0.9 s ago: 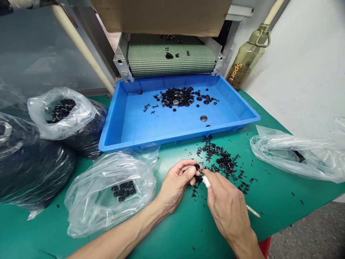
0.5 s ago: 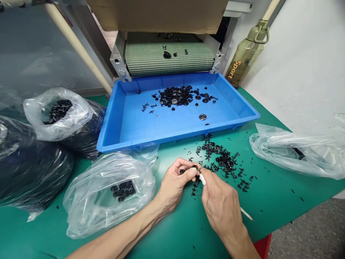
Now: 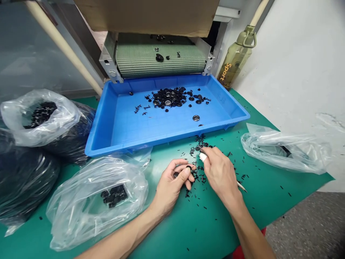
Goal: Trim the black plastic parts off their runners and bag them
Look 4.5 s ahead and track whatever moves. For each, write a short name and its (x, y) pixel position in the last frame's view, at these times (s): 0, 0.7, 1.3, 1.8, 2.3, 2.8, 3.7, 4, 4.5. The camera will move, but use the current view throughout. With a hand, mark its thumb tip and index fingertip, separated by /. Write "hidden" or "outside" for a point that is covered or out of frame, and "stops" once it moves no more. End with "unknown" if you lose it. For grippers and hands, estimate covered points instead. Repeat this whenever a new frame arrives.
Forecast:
thin trimming knife with pale handle: (223, 171) (219, 177) (226, 197) (222, 200) (237, 183) (223, 180) (225, 194) (225, 197) (224, 199)
small round black plastic part: hidden hidden hidden hidden (212, 159) (198, 171) (190, 173) stops
right hand: (208, 157)/(201, 152) (205, 171)/(193, 171) (210, 184)/(199, 171) (204, 182)/(196, 174) (219, 168)/(212, 162) (207, 172)/(201, 171) (207, 185)/(195, 176) stops

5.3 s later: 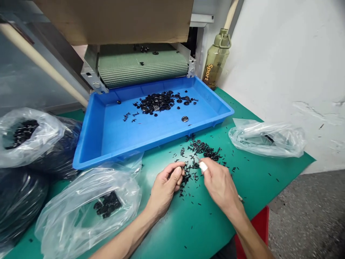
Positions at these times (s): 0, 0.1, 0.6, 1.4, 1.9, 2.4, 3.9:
thin trimming knife with pale handle: (221, 180) (226, 169) (216, 156) (215, 188) (210, 191) (225, 182) (239, 205)
handful of black plastic parts: hidden hidden (172, 178) (171, 175) (170, 175) hidden (17, 134)
small round black plastic part: hidden hidden (193, 147) (183, 170) (182, 172) hidden hidden
left hand: (181, 167)/(184, 165) (180, 167)/(183, 166) (173, 162)/(180, 169) (180, 169)/(181, 168) (182, 170)/(183, 167) (176, 165)/(182, 165) (0, 101)/outside
right hand: (208, 167)/(199, 164) (211, 155)/(203, 152) (201, 150)/(192, 148) (198, 180)/(189, 171) (195, 180)/(186, 181) (211, 170)/(202, 164) (218, 196)/(207, 184)

